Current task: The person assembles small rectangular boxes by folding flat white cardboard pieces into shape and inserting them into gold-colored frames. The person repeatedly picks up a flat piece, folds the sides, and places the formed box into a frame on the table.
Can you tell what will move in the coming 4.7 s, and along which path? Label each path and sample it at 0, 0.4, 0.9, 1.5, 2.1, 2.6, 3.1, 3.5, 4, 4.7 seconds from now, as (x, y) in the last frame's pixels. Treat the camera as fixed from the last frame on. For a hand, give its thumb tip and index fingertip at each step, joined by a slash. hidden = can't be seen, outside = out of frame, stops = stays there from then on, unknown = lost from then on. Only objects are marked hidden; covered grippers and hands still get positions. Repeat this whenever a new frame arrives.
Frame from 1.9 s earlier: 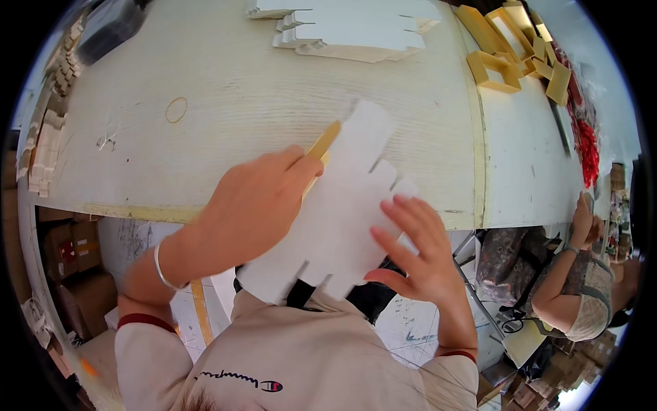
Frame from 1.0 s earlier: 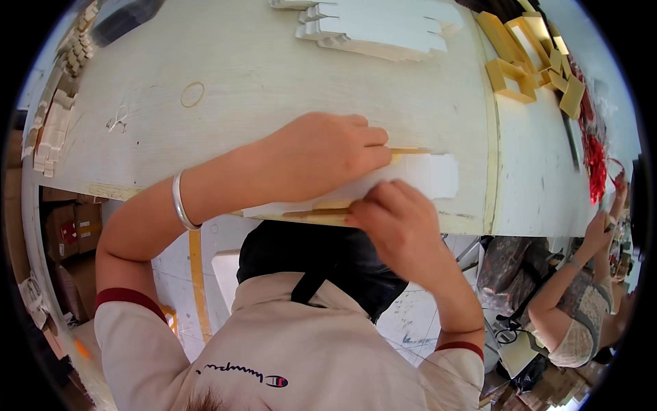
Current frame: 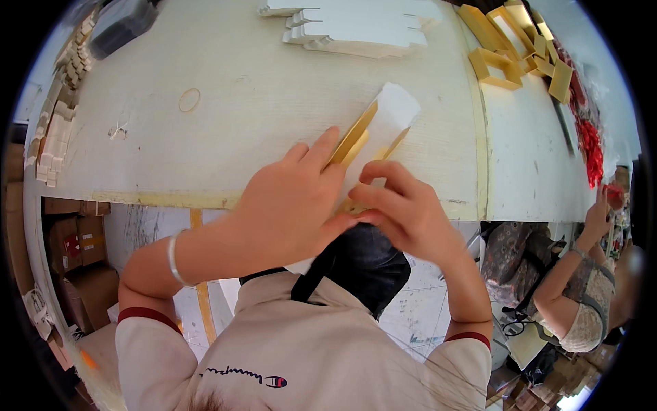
white and gold cardboard box: (352, 173) (345, 170) (347, 158) (349, 158) (352, 148) (358, 144) (360, 142) (359, 143) (360, 144) (370, 162)
left hand: (336, 224)/(338, 183) (297, 214)/(314, 205) (342, 214)/(350, 199) (343, 211)/(347, 206) (346, 231)/(347, 208) (353, 199)/(355, 175) (344, 209)/(351, 167) (340, 207)/(347, 186) (329, 207)/(333, 203) (340, 229)/(328, 202)
right hand: (362, 222)/(357, 198) (361, 244)/(361, 225) (370, 212)/(364, 195) (373, 224)/(367, 216) (364, 227)/(364, 209) (372, 199)/(375, 177) (367, 204)/(369, 186) (367, 214)/(362, 193) (367, 214)/(366, 204) (345, 239)/(343, 213)

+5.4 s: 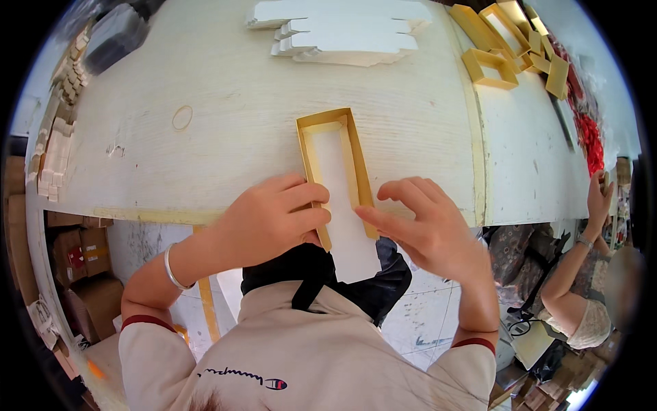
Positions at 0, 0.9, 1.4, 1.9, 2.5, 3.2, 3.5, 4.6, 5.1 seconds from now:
white and gold cardboard box: (337, 180) (342, 163) (339, 157) (333, 150) (341, 148) (338, 159) (340, 164) (338, 210) hidden
left hand: (314, 247)/(317, 224) (344, 225)/(339, 219) (343, 218)/(336, 212) (337, 211)/(334, 191) (314, 211)/(331, 196) (316, 203)/(324, 190) (334, 119)/(336, 110) (328, 135)/(346, 102) (281, 179)/(280, 148)
right hand: (386, 231)/(361, 210) (362, 225)/(359, 206) (370, 228)/(358, 212) (356, 207)/(359, 194) (353, 215)/(351, 195) (351, 218)/(354, 210) (352, 225)/(355, 218) (375, 270)/(370, 260) (410, 60)/(416, 17)

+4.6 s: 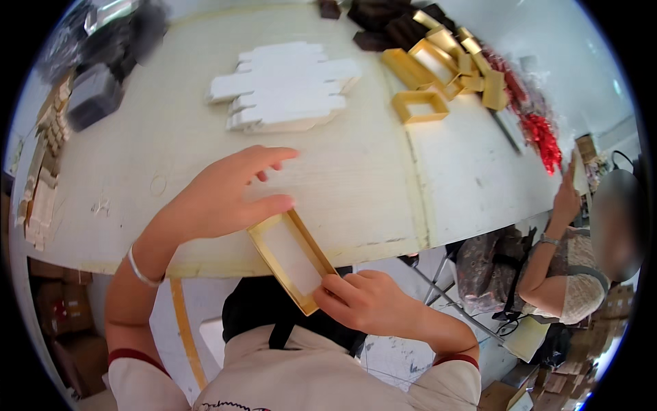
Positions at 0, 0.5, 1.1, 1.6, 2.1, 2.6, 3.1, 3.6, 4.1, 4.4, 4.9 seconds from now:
white and gold cardboard box: (287, 82) (287, 82) (301, 46) (266, 217) (265, 224) (272, 215) (273, 237) (273, 221) (282, 217) (280, 218) (294, 217)
left hand: (274, 196)/(287, 167) (243, 235)/(239, 210) (242, 221)/(234, 202) (266, 268)/(262, 256) (266, 271)/(265, 258) (253, 256)/(248, 235) (259, 203)/(279, 175) (262, 193)/(279, 182) (263, 218)/(260, 214) (259, 240)/(249, 229) (290, 269)/(283, 240)
right hand: (334, 303)/(327, 295) (342, 116)/(345, 75) (328, 70)/(329, 63) (316, 259)/(313, 244) (302, 268)/(296, 257) (294, 251)/(296, 247) (315, 276)/(305, 262) (295, 259)/(284, 241) (292, 235)/(288, 230) (300, 227)/(304, 224) (304, 260)/(295, 245)

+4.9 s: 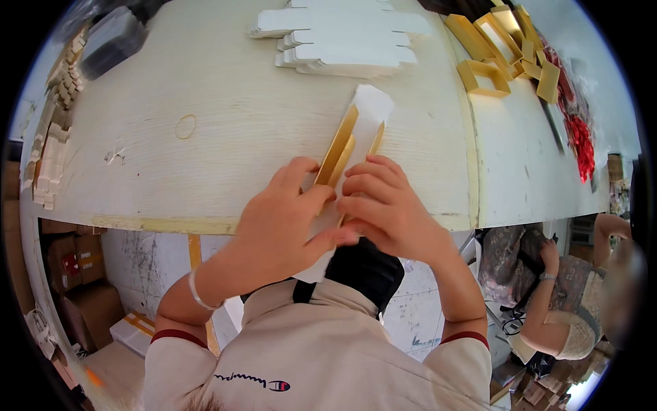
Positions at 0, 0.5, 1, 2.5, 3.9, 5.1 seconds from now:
white and gold cardboard box: (344, 175) (337, 184) (334, 182) (337, 164) (350, 169) (346, 160)
left hand: (332, 234)/(328, 200) (304, 237)/(312, 225) (329, 235)/(330, 235) (314, 239)/(322, 225) (312, 232)/(314, 190) (344, 217)/(352, 206)
right hand: (349, 225)/(343, 207) (349, 249)/(352, 235) (355, 238)/(343, 223) (340, 235)/(339, 220) (388, 208)/(389, 174) (364, 215)/(375, 206)

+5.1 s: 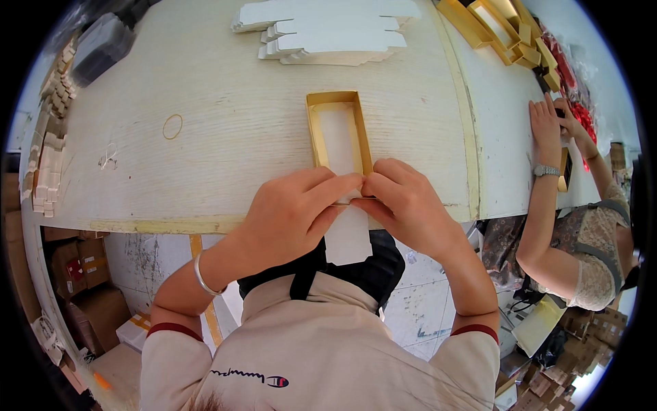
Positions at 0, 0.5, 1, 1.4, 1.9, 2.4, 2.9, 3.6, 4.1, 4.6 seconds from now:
white and gold cardboard box: (340, 149) (332, 146) (327, 150) (322, 146) (322, 145) (325, 178) (331, 167) (312, 162) (320, 152) (327, 151)
left hand: (339, 208)/(347, 196) (332, 211)/(338, 203) (323, 211)/(327, 202) (324, 230)/(335, 195) (305, 218)/(325, 193) (305, 256)/(323, 238) (311, 236)/(332, 216) (311, 229)/(324, 218) (297, 219)/(309, 197) (309, 210)/(306, 203)
right hand: (360, 205)/(371, 196) (378, 234)/(357, 200) (359, 235)/(343, 205) (360, 221)/(348, 196) (366, 211)/(346, 184) (356, 247)/(349, 237) (346, 235)/(343, 224) (352, 230)/(340, 222) (352, 218)/(338, 204) (345, 215)/(340, 205)

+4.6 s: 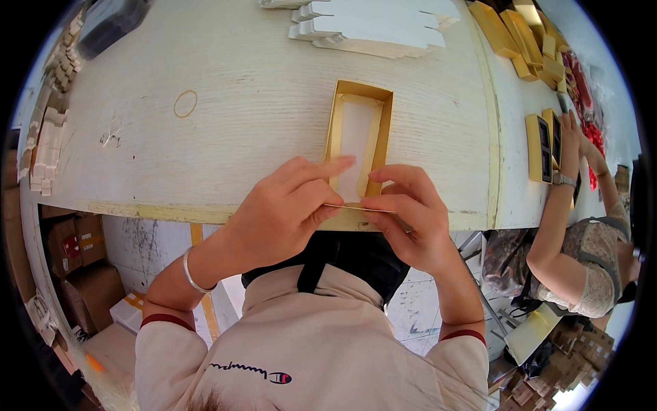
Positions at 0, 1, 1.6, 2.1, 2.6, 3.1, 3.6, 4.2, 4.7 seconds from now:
white and gold cardboard box: (357, 144) (355, 139) (356, 135) (358, 133) (345, 132) hidden hidden hidden hidden
white and gold cardboard box: (368, 18) (368, 18) (368, 18) (368, 18) (368, 18) (368, 18) outside outside (366, 133)
left hand: (331, 205)/(331, 198) (328, 196)/(345, 180) (333, 202)/(339, 189) (331, 198)/(334, 189) (331, 195)/(336, 185) (286, 146)/(286, 112) (288, 153)/(282, 123) (289, 171)/(284, 130) (345, 206)/(343, 192)
right hand: (369, 213)/(367, 202) (366, 207)/(362, 186) (362, 206)/(356, 182) (367, 214)/(361, 190) (360, 199)/(362, 193) unknown

